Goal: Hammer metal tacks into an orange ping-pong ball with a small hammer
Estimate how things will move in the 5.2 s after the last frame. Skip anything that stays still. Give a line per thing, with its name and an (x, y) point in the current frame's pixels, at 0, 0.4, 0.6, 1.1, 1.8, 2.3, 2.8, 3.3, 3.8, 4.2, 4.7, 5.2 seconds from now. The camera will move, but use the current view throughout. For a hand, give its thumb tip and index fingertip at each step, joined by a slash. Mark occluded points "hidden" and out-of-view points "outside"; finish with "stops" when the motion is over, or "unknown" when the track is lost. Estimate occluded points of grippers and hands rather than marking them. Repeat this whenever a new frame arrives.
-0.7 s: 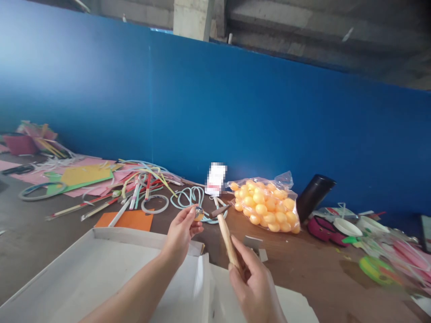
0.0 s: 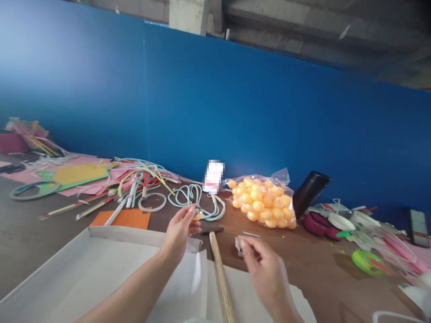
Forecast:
tack-studded orange ping-pong ball: (197, 214) (200, 216) (200, 217) (204, 220) (205, 220) (209, 223) (210, 223) (215, 229) (220, 232) stops
metal tack: hidden hidden hidden hidden hidden hidden hidden (236, 241) (223, 237) stops
left hand: (196, 207)/(197, 206) (198, 210)/(199, 209) (200, 211)/(201, 209) (202, 213)/(203, 211) (203, 215)/(205, 213) (206, 216)/(210, 213) (205, 217)/(210, 214) (212, 222)/(216, 219) (216, 226)/(222, 223) (218, 229)/(222, 223) (219, 228)/(224, 226) (219, 228)/(224, 227)
right hand: (245, 242)/(239, 239) (259, 242)/(256, 242) (259, 244)/(256, 245) (254, 245)/(251, 249) (254, 241)/(253, 245) (255, 238)/(255, 239) (254, 236)/(255, 238) (240, 238)/(238, 234) (228, 239)/(226, 242) (229, 238)/(227, 240) (230, 238)/(229, 243) (229, 239)/(230, 243)

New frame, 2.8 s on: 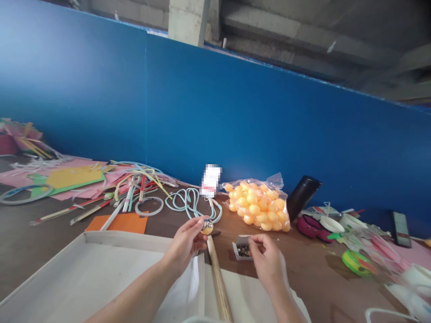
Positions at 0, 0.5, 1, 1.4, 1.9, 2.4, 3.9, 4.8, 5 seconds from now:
tack-studded orange ping-pong ball: (207, 227) (213, 232) (218, 236) stops
metal tack: hidden (233, 244) (221, 240) stops
left hand: (204, 221)/(208, 218) (210, 225)/(214, 223) (214, 229)/(220, 226) (216, 232)/(220, 226) (217, 231)/(221, 230) (217, 232)/(221, 231) (219, 232)/(221, 231) stops
right hand: (250, 239)/(251, 241) (237, 242)/(236, 237) (226, 242)/(224, 245) (226, 241)/(225, 243) (227, 242)/(227, 246) (227, 242)/(228, 246) (227, 242)/(227, 248) stops

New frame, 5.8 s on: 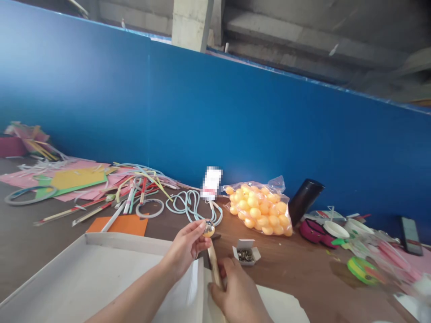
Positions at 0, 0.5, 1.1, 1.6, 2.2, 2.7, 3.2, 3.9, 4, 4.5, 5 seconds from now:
small wooden-handled hammer: (215, 266) (236, 243) (229, 241) (225, 242) (224, 242) (223, 243) (222, 244) (228, 243) (228, 243) (223, 244) (223, 243)
tack-studded orange ping-pong ball: (209, 230) (202, 222) stops
left hand: (206, 225)/(209, 222) (200, 219)/(200, 217) (202, 219)/(200, 219) (200, 218)/(199, 219) (201, 218)/(198, 219) (201, 219)/(199, 220) (200, 218)/(198, 220) (198, 216)/(197, 218) (197, 217)/(198, 218) (199, 219)/(199, 217) (200, 219)/(199, 218)
right hand: (218, 287)/(217, 273) (230, 257)/(229, 257) (229, 259)/(229, 239) (226, 260)/(226, 239) (224, 260)/(224, 240) (224, 261)/(223, 241) (223, 260)/(222, 242) (228, 257)/(228, 240) (229, 257)/(229, 240) (225, 262)/(225, 242) (224, 262)/(224, 241)

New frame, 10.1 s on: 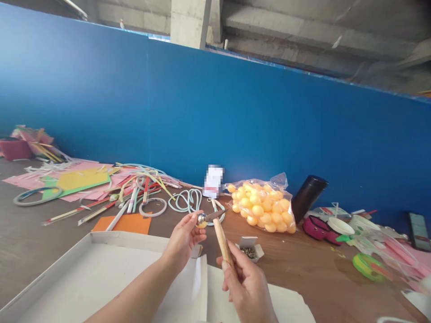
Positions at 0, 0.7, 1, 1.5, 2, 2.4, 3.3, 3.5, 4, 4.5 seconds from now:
small wooden-handled hammer: (223, 243) (225, 242) (224, 243) (223, 241) (220, 244) (226, 241) (225, 241) (224, 243) (218, 261) (215, 268)
right hand: (226, 259)/(226, 239) (226, 260)/(226, 239) (226, 259)/(226, 238) (227, 262)/(227, 240) (225, 263)/(224, 241) (227, 260)/(227, 240) (229, 261)/(228, 239) (227, 260)/(227, 240) (221, 268)/(217, 251) (232, 258)/(225, 251)

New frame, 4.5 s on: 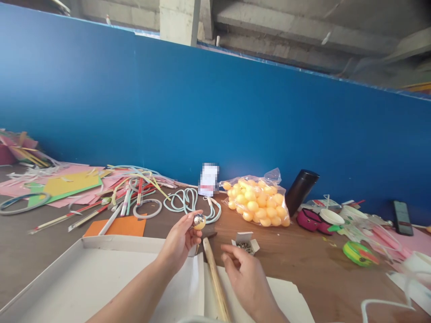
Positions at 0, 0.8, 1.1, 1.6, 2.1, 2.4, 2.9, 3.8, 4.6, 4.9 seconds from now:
tack-studded orange ping-pong ball: (199, 222) (201, 225) (202, 226) (203, 228) (208, 231) stops
metal tack: hidden hidden hidden (239, 234) (230, 243) hidden hidden (224, 250) (232, 241) (232, 241)
left hand: (195, 217)/(200, 212) (198, 219)/(204, 215) (198, 219)/(204, 216) (200, 220)/(207, 217) (203, 222)/(211, 222) (205, 223)/(214, 226) stops
right hand: (229, 254)/(223, 248) (244, 244)/(241, 249) (247, 244)/(243, 249) (244, 234)/(241, 239) (232, 243)/(232, 251) (226, 248)/(225, 256) (222, 250)/(225, 261) (228, 246)/(229, 257) (233, 241)/(235, 258) (233, 242)/(234, 257)

